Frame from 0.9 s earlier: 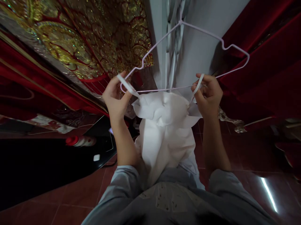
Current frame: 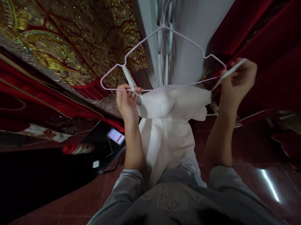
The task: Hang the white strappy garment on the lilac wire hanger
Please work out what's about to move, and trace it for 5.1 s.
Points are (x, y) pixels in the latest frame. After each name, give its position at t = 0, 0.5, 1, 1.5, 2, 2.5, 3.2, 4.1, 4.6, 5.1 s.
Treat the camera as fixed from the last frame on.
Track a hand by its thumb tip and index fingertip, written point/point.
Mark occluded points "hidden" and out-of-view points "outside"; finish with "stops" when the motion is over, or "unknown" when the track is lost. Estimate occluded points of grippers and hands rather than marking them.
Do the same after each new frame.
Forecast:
lilac wire hanger: (165, 61) (166, 62) (165, 63) (160, 62) (160, 61) (165, 61) (177, 58) (173, 62) (166, 61) (167, 62)
white strappy garment: (167, 128) (166, 131) (163, 132) (164, 133) (168, 132) (170, 128) (165, 133) (164, 134) (166, 130) (165, 130)
left hand: (123, 84)/(127, 90) (125, 85)/(132, 90) (122, 86)/(131, 84) (136, 94)/(139, 90) (143, 91)/(144, 94) (146, 91)/(147, 95) (126, 96)/(128, 96) (130, 76)/(120, 71) (115, 79)/(128, 89) (118, 76)/(128, 90)
right hand: (218, 72)/(231, 63) (189, 84)/(188, 79) (171, 99)/(171, 90) (168, 102)/(168, 90) (192, 92)/(189, 95) (212, 63)/(234, 33) (189, 89)/(192, 77) (182, 94)/(187, 80) (207, 84)/(227, 70) (205, 65)/(217, 49)

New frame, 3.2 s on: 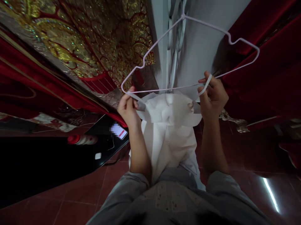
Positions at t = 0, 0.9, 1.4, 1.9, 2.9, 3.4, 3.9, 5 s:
lilac wire hanger: (187, 55) (183, 59) (176, 58) (176, 59) (176, 59) (170, 58) (172, 56) (184, 59)
white strappy garment: (168, 133) (167, 133) (169, 129) (169, 129) (168, 130) (170, 131) (171, 126) (167, 133)
left hand: (132, 91)/(134, 92) (137, 71)/(128, 66) (122, 73)/(134, 85) (125, 71)/(134, 86) (116, 85)/(116, 79) (140, 80)/(144, 88) (141, 81)/(146, 89) (145, 76)/(137, 72)
right hand: (198, 89)/(201, 76) (190, 93)/(195, 79) (216, 85)/(240, 71) (217, 64)/(233, 47) (176, 99)/(176, 87) (204, 92)/(202, 88) (226, 67)/(247, 40) (189, 93)/(195, 79)

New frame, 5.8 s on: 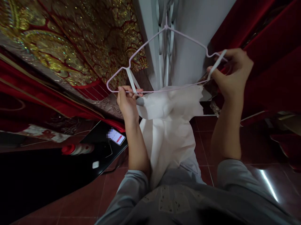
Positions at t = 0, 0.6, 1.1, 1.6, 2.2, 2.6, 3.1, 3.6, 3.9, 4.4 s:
lilac wire hanger: (167, 63) (171, 63) (172, 64) (167, 63) (166, 64) (166, 64) (167, 64) (171, 62) (179, 62) (176, 63)
white strappy garment: (167, 129) (167, 132) (167, 131) (168, 131) (168, 132) (168, 131) (168, 132) (168, 130) (166, 133) (165, 134)
left hand: (114, 79)/(130, 93) (132, 92)/(141, 95) (100, 91)/(104, 84) (135, 86)/(140, 95) (137, 89)/(140, 96) (137, 89)/(140, 96) (136, 88)/(140, 96) (138, 89)/(142, 95) (121, 97)/(121, 94) (136, 76)/(131, 79)
right hand: (208, 70)/(216, 59) (171, 103)/(172, 89) (170, 101)/(175, 92) (201, 92)/(199, 91) (189, 88)/(189, 91) (205, 80)/(206, 89) (200, 76)/(199, 72) (203, 83)/(214, 69) (187, 88)/(193, 74) (183, 94)/(190, 80)

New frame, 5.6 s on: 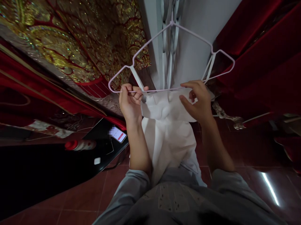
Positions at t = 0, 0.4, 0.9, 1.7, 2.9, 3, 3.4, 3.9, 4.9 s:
lilac wire hanger: (172, 60) (173, 60) (165, 59) (165, 60) (165, 60) (166, 60) (171, 60) (180, 59) (170, 60)
left hand: (123, 81)/(129, 90) (128, 86)/(137, 88) (128, 84)/(137, 88) (130, 82)/(137, 89) (129, 84)/(137, 90) (130, 83)/(137, 90) (140, 88)/(143, 91) (143, 81)/(132, 74) (124, 82)/(132, 90)
right hand: (184, 95)/(182, 85) (178, 97)/(180, 87) (181, 100)/(182, 87) (193, 89)/(192, 90) (205, 81)/(238, 51) (218, 78)/(250, 54) (183, 94)/(187, 75) (188, 90)/(196, 74) (211, 75)/(220, 65)

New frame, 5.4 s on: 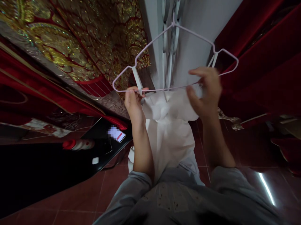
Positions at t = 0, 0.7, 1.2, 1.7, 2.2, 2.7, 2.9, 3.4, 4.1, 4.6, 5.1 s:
lilac wire hanger: (174, 60) (173, 62) (168, 61) (167, 61) (167, 62) (169, 62) (170, 60) (182, 58) (178, 60) (171, 60) (173, 61)
left hand: (130, 84)/(138, 91) (95, 86)/(103, 79) (139, 84)/(140, 92) (137, 87)/(139, 92) (136, 88)/(140, 91) (137, 86)/(140, 92) (136, 84)/(140, 91) (118, 95)/(120, 94) (122, 76)/(127, 80) (127, 77)/(134, 84) (133, 80)/(138, 86)
right hand: (186, 87)/(187, 75) (170, 100)/(170, 91) (200, 94)/(202, 90) (195, 85)/(193, 90) (200, 89)/(203, 87) (213, 63)/(219, 45) (248, 63)/(252, 54) (193, 80)/(199, 72) (181, 93)/(188, 80) (212, 67)/(221, 61) (177, 98)/(179, 84)

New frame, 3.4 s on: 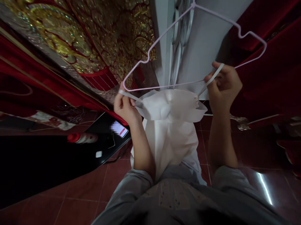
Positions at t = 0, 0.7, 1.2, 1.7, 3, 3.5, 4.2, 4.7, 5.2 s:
lilac wire hanger: (194, 50) (189, 52) (182, 51) (184, 52) (175, 52) (179, 51) (191, 54) (191, 54) (187, 53)
white strappy garment: (170, 129) (172, 130) (172, 124) (173, 127) (176, 128) (177, 125) (171, 129) stops
left hand: (123, 89)/(125, 88) (128, 69)/(132, 73) (133, 70)/(140, 78) (140, 74)/(144, 81) (147, 77)/(152, 86) (150, 76)/(155, 87) (141, 89)/(122, 68) (148, 71)/(136, 59) (126, 75)/(133, 83)
right hand: (205, 75)/(211, 67) (190, 89)/(198, 75) (226, 61)/(238, 54) (185, 94)/(188, 80) (201, 85)/(197, 88) (251, 75)/(252, 65) (209, 82)/(224, 64) (204, 85)/(218, 69) (205, 88)/(220, 73)

